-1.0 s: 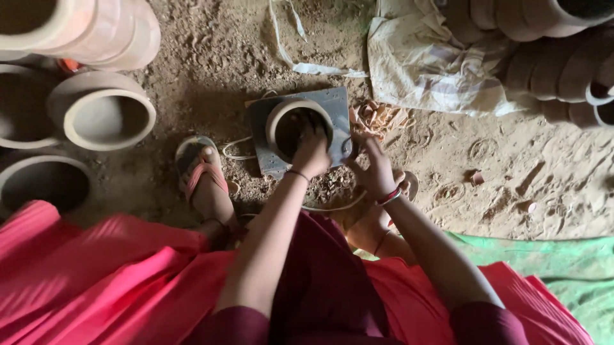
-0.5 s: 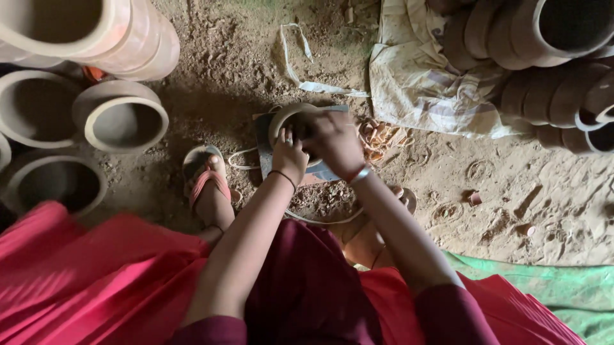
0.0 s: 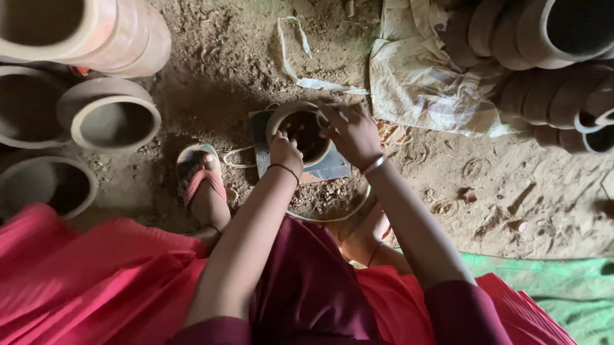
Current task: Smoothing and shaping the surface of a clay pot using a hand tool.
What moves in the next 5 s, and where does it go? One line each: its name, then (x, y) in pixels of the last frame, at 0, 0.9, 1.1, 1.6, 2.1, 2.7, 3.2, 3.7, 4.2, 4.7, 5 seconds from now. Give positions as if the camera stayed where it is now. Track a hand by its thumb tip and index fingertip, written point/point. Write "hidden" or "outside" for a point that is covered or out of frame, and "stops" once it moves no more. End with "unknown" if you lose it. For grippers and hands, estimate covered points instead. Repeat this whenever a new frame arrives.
round clay pot: (299, 133) (316, 135) (309, 133) (316, 138) (428, 241) (439, 272) (431, 262) (416, 249) (403, 240) (457, 270) (428, 243)
metal ring scraping tool: (323, 120) hidden hidden (363, 177) (406, 214) (522, 316) (450, 310) (444, 330) (452, 304) (536, 298) (464, 305)
left hand: (296, 133)/(292, 128) (324, 158)/(325, 140) (319, 161)/(315, 155) (324, 161)/(323, 157) (438, 254)/(406, 260) (466, 301)/(419, 298) (433, 261)/(401, 277) (382, 221)/(364, 251) (346, 194)/(363, 225) (442, 276)/(410, 278) (419, 246)/(402, 266)
right hand: (319, 131)/(317, 104) (298, 142)/(283, 126) (309, 130)/(299, 106) (360, 186)/(372, 158) (487, 211)/(448, 173) (513, 344)/(538, 274) (412, 304)/(473, 279) (407, 316)/(465, 300) (435, 291)/(475, 274) (525, 312)/(574, 267) (438, 311)/(492, 275)

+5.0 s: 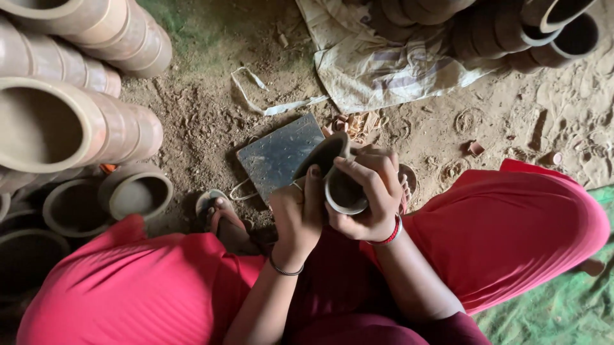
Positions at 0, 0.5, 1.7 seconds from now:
round clay pot: (326, 168) (316, 168) (321, 197)
metal ring scraping tool: (346, 190) (356, 215) (379, 173)
left hand: (314, 170)/(322, 195) (275, 163)/(288, 199) (260, 225)/(289, 194)
right hand: (334, 204)/(349, 158) (332, 228)/(353, 182) (382, 193)/(363, 158)

